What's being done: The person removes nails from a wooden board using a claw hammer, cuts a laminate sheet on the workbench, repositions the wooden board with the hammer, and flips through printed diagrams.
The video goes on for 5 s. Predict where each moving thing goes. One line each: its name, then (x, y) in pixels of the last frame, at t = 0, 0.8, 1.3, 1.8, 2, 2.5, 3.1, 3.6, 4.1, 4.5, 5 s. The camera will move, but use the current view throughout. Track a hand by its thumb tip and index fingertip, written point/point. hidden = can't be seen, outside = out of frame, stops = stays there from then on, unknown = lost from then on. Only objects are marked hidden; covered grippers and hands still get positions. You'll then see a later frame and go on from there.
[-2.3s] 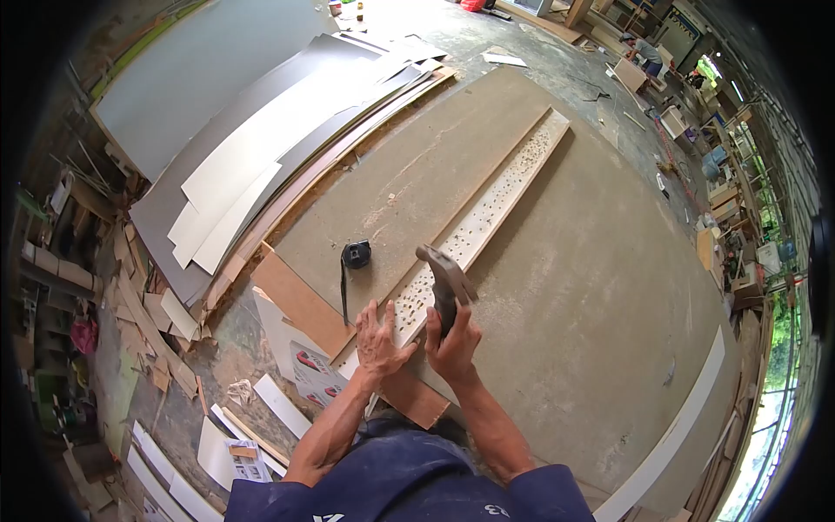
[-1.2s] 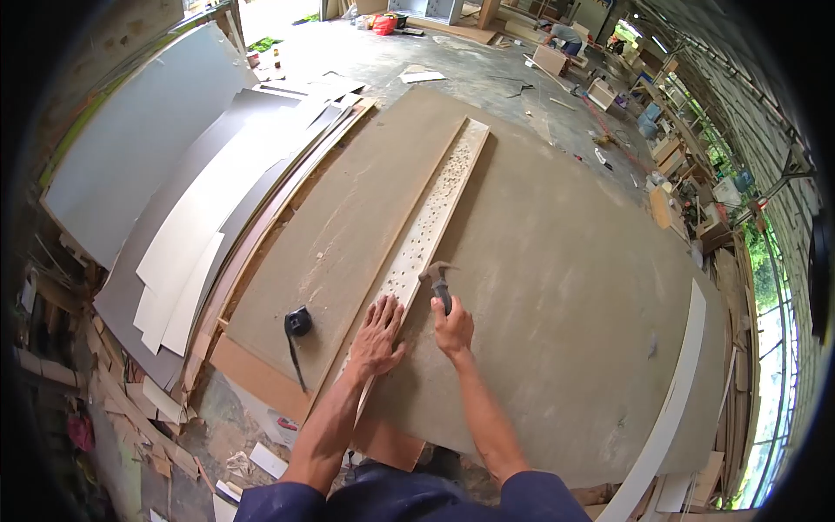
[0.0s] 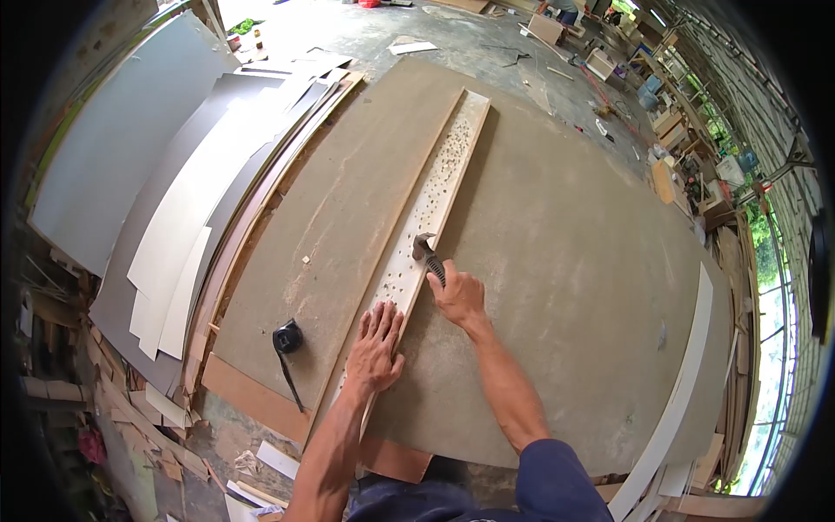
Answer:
claw hammer with red and black handle: (433, 264) (474, 163) (497, 128) (500, 131) (477, 136) (475, 141) (396, 272) (394, 280) stops
white laminate strip with dark scratches: (684, 385) (684, 385) (684, 385) (684, 385) (684, 385) (684, 385) (684, 385) (684, 385) (670, 400) (652, 375) (569, 323)
left hand: (400, 356)/(398, 312) (403, 350)/(404, 304) (403, 348)/(403, 303) (402, 348)/(402, 303) (401, 349)/(401, 304) (401, 348)/(402, 302) (402, 337)/(382, 295) (407, 347)/(406, 312) (503, 455)/(499, 439) (594, 491)/(593, 477) (500, 513)/(496, 506)
right hand: (432, 275)/(445, 274) (467, 164)/(476, 173) (483, 130)/(493, 140) (485, 132)/(497, 139) (473, 138)/(486, 144) (468, 145)/(479, 152) (400, 300)/(407, 295) (634, 457)/(639, 458) (651, 496)/(652, 502) (650, 470)/(639, 477) (584, 461)/(570, 466)

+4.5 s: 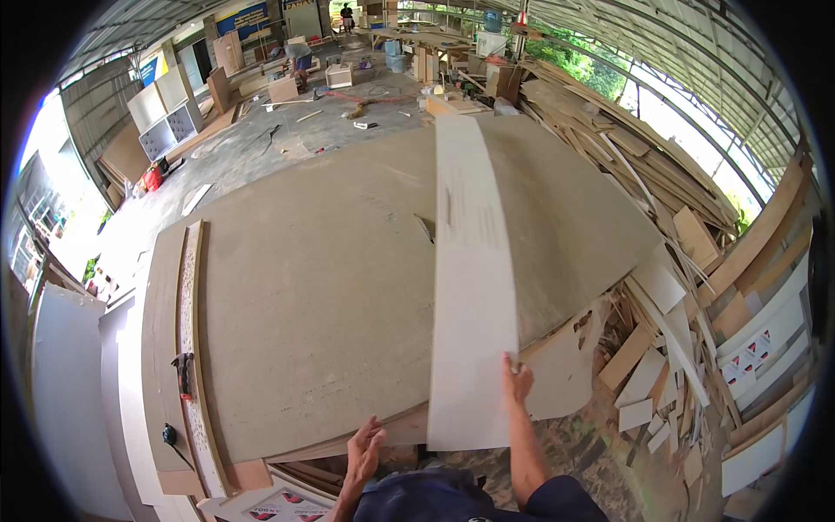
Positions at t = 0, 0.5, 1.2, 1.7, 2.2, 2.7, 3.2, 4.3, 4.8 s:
white laminate strip with dark scratches: (475, 268) (307, 315) (237, 352) (238, 356) (236, 340) stops
left hand: (377, 432)/(374, 419) (284, 487)/(283, 482) (241, 508)/(241, 510) (241, 514)/(240, 521) outside outside outside outside (126, 494)/(134, 504)
right hand: (503, 355)/(513, 368) (328, 412)/(346, 422) (252, 457)/(259, 439) (255, 455)/(262, 440) outside outside outside outside (121, 468)/(125, 465)

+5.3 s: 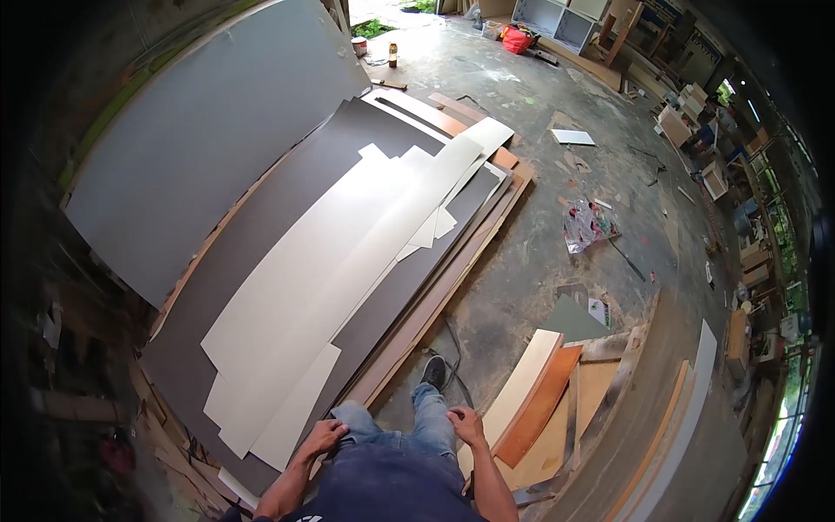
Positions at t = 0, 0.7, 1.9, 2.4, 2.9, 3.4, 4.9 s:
wide cream laminate sheet: hidden hidden hidden hidden hidden (433, 195) (481, 134)
long narrow cream laminate strip: (339, 287) (339, 287) (409, 201) (325, 299) stops
long cream laminate strip: (359, 304) (359, 304) (359, 304) (359, 304) (416, 196) stops
short cream laminate offcut: (423, 232) (423, 232) (423, 232) (427, 216) (421, 222) (406, 232) (406, 232)
short cream laminate offcut: (442, 223) (442, 223) (442, 223) (442, 223) (442, 223) (436, 196) (426, 230)
left hand: (346, 430)/(336, 435) (397, 259)/(397, 267) (408, 182)/(404, 185) (411, 172)/(407, 174) (419, 170)/(413, 172) (421, 172)/(415, 173) (445, 237)/(446, 240)
right hand: (446, 414)/(449, 411) (434, 276)/(435, 279) (431, 198)/(433, 199) (439, 194)/(447, 187) (443, 191)/(443, 193) (440, 190)/(445, 189) (529, 130)/(528, 139)

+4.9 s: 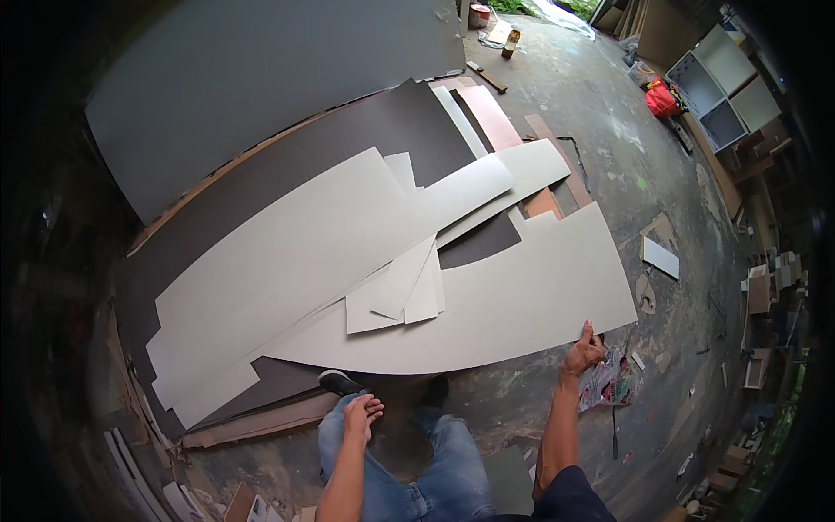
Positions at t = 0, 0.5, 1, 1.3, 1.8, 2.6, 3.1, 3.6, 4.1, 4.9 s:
wide cream laminate sheet: (502, 307) (619, 477) hidden hidden (59, 433) hidden hidden hidden hidden hidden
left hand: (369, 396)/(372, 397) (373, 439)/(392, 446) outside outside outside unknown

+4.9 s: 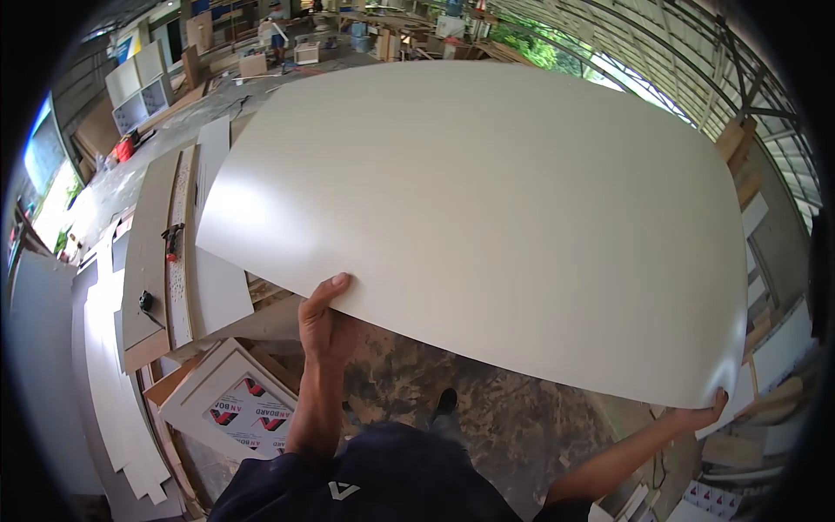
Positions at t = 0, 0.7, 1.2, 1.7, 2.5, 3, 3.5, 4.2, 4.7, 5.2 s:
wide cream laminate sheet: (489, 222) (386, 184) (354, 210) (349, 205) (432, 168) (491, 146) (488, 147) (413, 167) (336, 204) (325, 201)
left hand: (335, 278)/(348, 265) (317, 272)/(303, 267) (304, 273)/(299, 281) (284, 274)/(289, 279) (338, 227)/(322, 224) (474, 194)/(452, 171) (466, 199)/(445, 173) (428, 223)/(407, 196) (256, 310)/(238, 269) (252, 298)/(246, 260)
right hand: (719, 391)/(721, 371) (516, 201)/(512, 196) (468, 216)/(467, 219) (453, 206)/(456, 212) (490, 187)/(487, 193) (562, 161)/(561, 168) (563, 159)/(566, 167) (485, 192)/(472, 178) (473, 203)/(455, 186) (471, 196)/(453, 180)

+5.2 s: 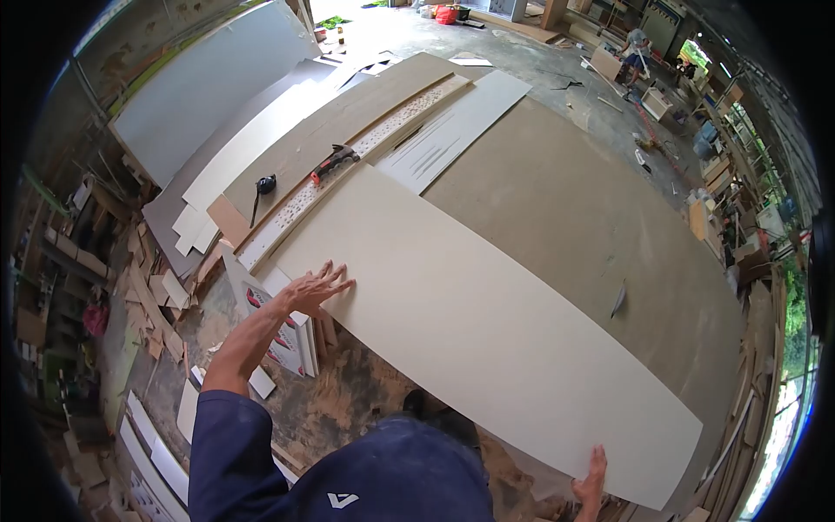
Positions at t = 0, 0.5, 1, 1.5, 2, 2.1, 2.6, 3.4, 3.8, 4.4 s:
wide cream laminate sheet: (483, 326) (486, 325) (515, 306) (542, 324) (564, 341) (558, 341) (534, 309) (531, 270) (519, 262) (594, 282)
left hand: (320, 315)/(354, 280) (320, 299)/(361, 270) (339, 288)/(381, 256) (352, 287)/(393, 250) (358, 286)/(396, 253) (353, 288)/(390, 256) (359, 278)/(400, 245) (366, 250)/(404, 218) (376, 243)/(408, 212) (420, 236)/(452, 204)
right hand: (579, 480)/(596, 448) (575, 475)/(591, 445) (588, 460)/(603, 428) (590, 451)/(605, 422) (594, 447)/(608, 418) (591, 445)/(605, 415) (588, 445)/(603, 416) (598, 419)/(613, 391) (589, 402)/(603, 375) (630, 389)/(641, 361)

